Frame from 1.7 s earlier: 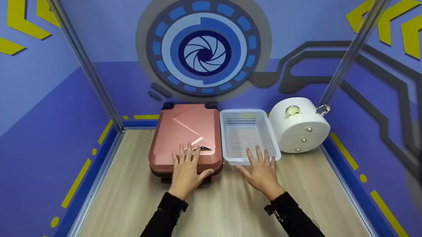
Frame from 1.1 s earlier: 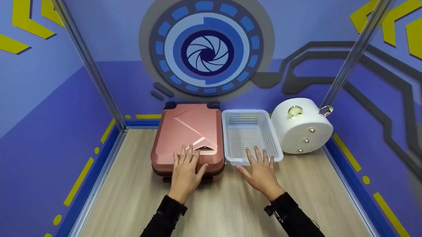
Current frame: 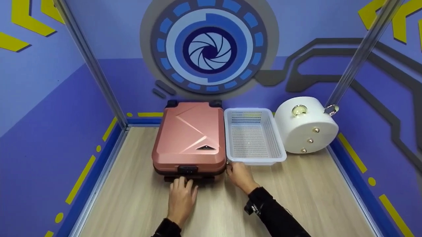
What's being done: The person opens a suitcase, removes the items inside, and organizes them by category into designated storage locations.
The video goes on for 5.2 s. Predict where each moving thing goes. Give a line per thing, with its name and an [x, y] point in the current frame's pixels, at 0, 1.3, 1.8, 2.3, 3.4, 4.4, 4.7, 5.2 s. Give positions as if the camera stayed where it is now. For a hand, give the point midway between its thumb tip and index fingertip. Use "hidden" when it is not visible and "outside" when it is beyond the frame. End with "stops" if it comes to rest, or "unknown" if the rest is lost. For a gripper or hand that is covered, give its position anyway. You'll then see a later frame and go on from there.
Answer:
left hand: [197, 186] [204, 192] [204, 194] [205, 190] [204, 188] [207, 186] [206, 187] [203, 189]
right hand: [231, 169] [235, 175] [237, 181] [228, 188] [214, 193] [211, 191] [215, 177] [209, 162]

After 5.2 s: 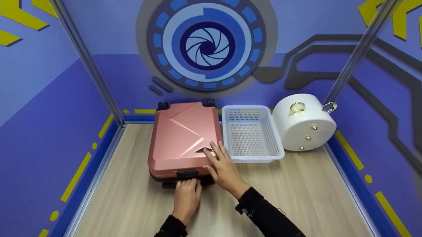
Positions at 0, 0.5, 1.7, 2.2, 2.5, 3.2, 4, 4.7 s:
pink hard-shell suitcase: [187, 140] [187, 140] [186, 141] [186, 140] [186, 140] [184, 141] [177, 144] [171, 143]
left hand: [200, 186] [182, 188] [149, 180] [149, 168] [149, 168] [154, 160] [155, 144] [157, 156]
right hand: [207, 160] [207, 160] [208, 157] [208, 158] [209, 157] [212, 154] [213, 157] [214, 146]

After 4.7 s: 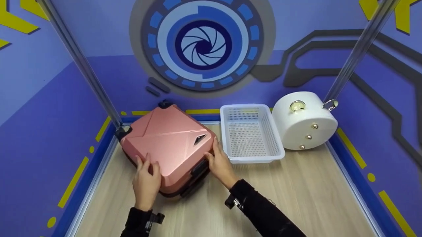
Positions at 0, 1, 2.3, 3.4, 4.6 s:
left hand: [154, 159] [142, 142] [183, 172] [195, 176] [138, 189]
right hand: [213, 148] [191, 160] [199, 148] stops

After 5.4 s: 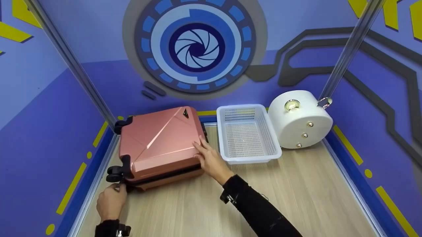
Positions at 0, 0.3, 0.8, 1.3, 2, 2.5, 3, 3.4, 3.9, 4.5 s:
left hand: [124, 187] [108, 177] [131, 158] [141, 170] [132, 156] [145, 167] [124, 152] [125, 157] [134, 170] [126, 176]
right hand: [196, 151] [195, 151] [194, 155] [197, 148] [181, 165] [187, 150] [171, 171] [176, 166] [192, 150] [201, 147]

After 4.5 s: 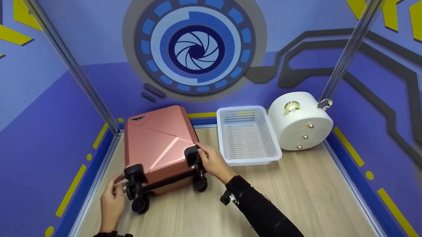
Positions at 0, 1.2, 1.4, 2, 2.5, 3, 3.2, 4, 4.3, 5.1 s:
left hand: [125, 179] [138, 169] stops
right hand: [201, 149] [203, 181] [204, 181] [200, 183] [204, 184] [195, 188] [189, 190] [178, 194] [176, 195] [187, 154]

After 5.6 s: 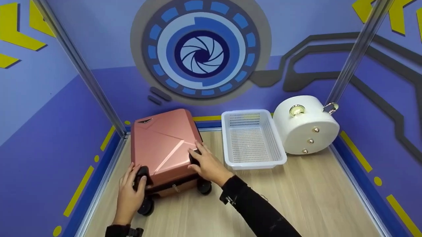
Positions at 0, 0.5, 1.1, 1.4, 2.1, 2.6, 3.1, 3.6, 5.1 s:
left hand: [146, 172] [154, 179] [180, 192] [178, 192] [157, 201] [145, 207] [135, 196] [135, 186] [145, 166]

